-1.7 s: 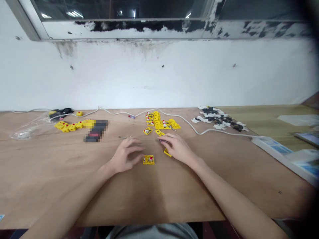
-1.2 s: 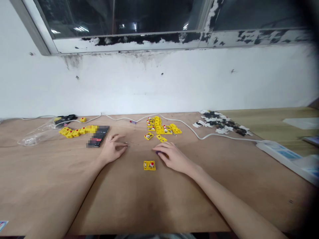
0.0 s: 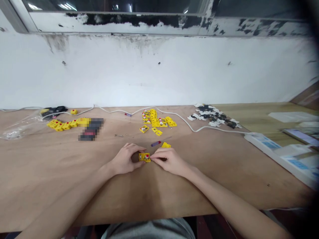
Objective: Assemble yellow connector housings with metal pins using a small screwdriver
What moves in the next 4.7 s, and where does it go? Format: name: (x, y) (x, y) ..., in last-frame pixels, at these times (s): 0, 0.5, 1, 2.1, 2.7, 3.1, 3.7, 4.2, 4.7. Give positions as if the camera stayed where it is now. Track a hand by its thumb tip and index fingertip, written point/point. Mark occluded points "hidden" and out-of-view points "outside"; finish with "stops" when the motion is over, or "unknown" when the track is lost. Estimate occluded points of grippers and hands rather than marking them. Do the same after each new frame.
left hand: (144, 163)/(147, 151) (145, 163)/(146, 152) (144, 163)/(146, 152) (145, 163)/(146, 152) (145, 166)/(148, 153) (145, 165)/(150, 154) (146, 165)/(148, 158) (146, 168)/(148, 153) (113, 136)/(114, 132)
right hand: (153, 158)/(149, 160) (154, 158)/(149, 162) (155, 160)/(150, 164) (156, 160)/(149, 165) (157, 149)/(150, 145) (154, 160)/(150, 163) (155, 160)/(151, 165) (159, 151)/(152, 148) (159, 150)/(152, 147)

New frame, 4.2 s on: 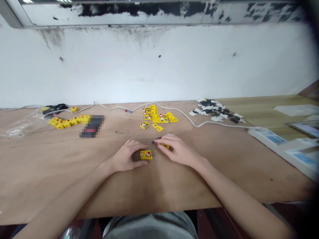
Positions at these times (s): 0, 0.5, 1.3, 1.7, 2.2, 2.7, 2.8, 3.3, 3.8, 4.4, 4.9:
left hand: (147, 163)/(149, 149) (114, 133)/(115, 129) (144, 150)/(145, 150) (144, 152)/(146, 152) (146, 153)/(148, 153) (146, 152)/(148, 153) (146, 152)/(148, 153) (147, 151)/(148, 152) (146, 149)/(148, 150) (146, 159)/(150, 154) (145, 159)/(151, 152)
right hand: (159, 147)/(153, 144) (160, 146)/(153, 143) (152, 149)/(148, 149) (154, 151)/(150, 150) (156, 152)/(152, 153) (156, 152)/(151, 153) (156, 152)/(151, 153) (155, 151)/(150, 152) (155, 151)/(150, 152) (157, 151)/(150, 152) (159, 146)/(151, 144)

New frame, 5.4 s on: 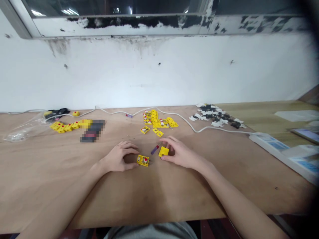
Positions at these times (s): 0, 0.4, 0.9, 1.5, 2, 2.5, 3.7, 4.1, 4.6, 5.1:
yellow connector housing with red dot: (143, 161) (143, 162) (148, 165) (144, 159) (139, 154) (139, 154) (142, 157) stops
large yellow housing cover: (164, 152) (164, 157) (161, 166) stops
small yellow cover plate: (159, 134) (159, 134) (159, 133) (151, 138) (156, 147) (160, 144) (157, 145) (144, 157) stops
metal pin: (151, 161) (151, 161) (155, 163) (152, 158) (146, 152) (146, 153) (149, 155) hidden hidden hidden
left hand: (137, 165)/(141, 154) (138, 168)/(142, 158) (144, 172)/(146, 162) (140, 166)/(142, 157) (136, 159)/(138, 152) (136, 159)/(138, 152) (138, 163)/(140, 155) stops
right hand: (162, 157)/(158, 143) (164, 164)/(157, 144) (159, 136)/(160, 133) (154, 140)/(151, 136) (157, 144)/(152, 143) (161, 144)/(159, 142) (158, 146)/(154, 143) (145, 161)/(140, 154) (145, 161)/(140, 156) (145, 162)/(141, 159)

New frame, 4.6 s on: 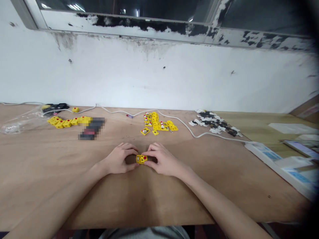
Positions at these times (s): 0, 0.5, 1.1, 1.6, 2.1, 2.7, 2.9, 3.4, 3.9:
small purple-handled screwdriver: hidden hidden (158, 152) (162, 136) (149, 141) (151, 140) (152, 142) (154, 144) (153, 145)
left hand: (138, 166)/(140, 158) (138, 166)/(141, 158) (143, 164)/(144, 158) (143, 169)/(146, 159) (143, 168)/(145, 160) (133, 148)/(131, 145) (132, 145)/(131, 138) (135, 148)/(133, 149) (135, 149)/(134, 151)
right hand: (145, 162)/(140, 157) (145, 164)/(141, 160) (149, 157)/(148, 149) (159, 141)/(158, 136) (150, 144)/(156, 143) (154, 144)/(160, 142) (155, 146)/(162, 144) stops

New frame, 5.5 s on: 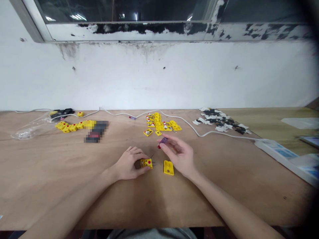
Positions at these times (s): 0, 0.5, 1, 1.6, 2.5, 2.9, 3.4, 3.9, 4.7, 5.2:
small purple-handled screwdriver: (161, 144) (156, 146) (153, 144) (151, 144) (151, 141) (152, 142) (150, 128) (156, 137) (156, 142) (159, 141)
left hand: (149, 169)/(151, 160) (149, 169)/(152, 161) (149, 169)/(151, 161) (149, 169)/(151, 160) (149, 169)/(150, 161) (149, 169)/(151, 161) (141, 155)/(143, 151) (126, 139)/(127, 141) (135, 144)/(135, 146) (138, 146)/(135, 143)
right hand: (162, 145)/(162, 136) (157, 149)/(156, 139) (152, 146)/(148, 138) (150, 143)/(144, 135) (147, 145)/(141, 138) (147, 147)/(143, 140) (148, 129)/(150, 126) (161, 133)/(159, 132) (156, 140)/(157, 138) (162, 138)/(162, 136)

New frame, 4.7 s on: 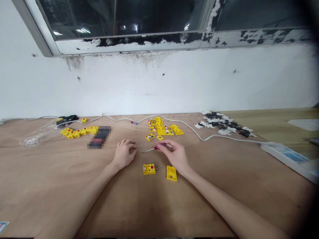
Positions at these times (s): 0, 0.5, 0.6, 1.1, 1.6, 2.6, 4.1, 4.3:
small purple-handled screwdriver: (158, 147) (160, 146) (160, 147) (156, 153) (152, 158) (156, 155) (152, 153) (153, 151)
left hand: (137, 149)/(137, 151) (140, 151)/(137, 148) (140, 153)/(138, 148) (139, 156)/(144, 149) (140, 157)/(146, 150) (142, 158)/(144, 160) (145, 160)/(146, 163) (146, 161)/(147, 162)
right hand: (158, 145)/(158, 143) (163, 143)/(163, 141) (163, 144)/(163, 142) (155, 155)/(154, 152) (153, 162)/(150, 158) (158, 156)/(156, 152) (153, 154)/(147, 145) (153, 153)/(150, 142)

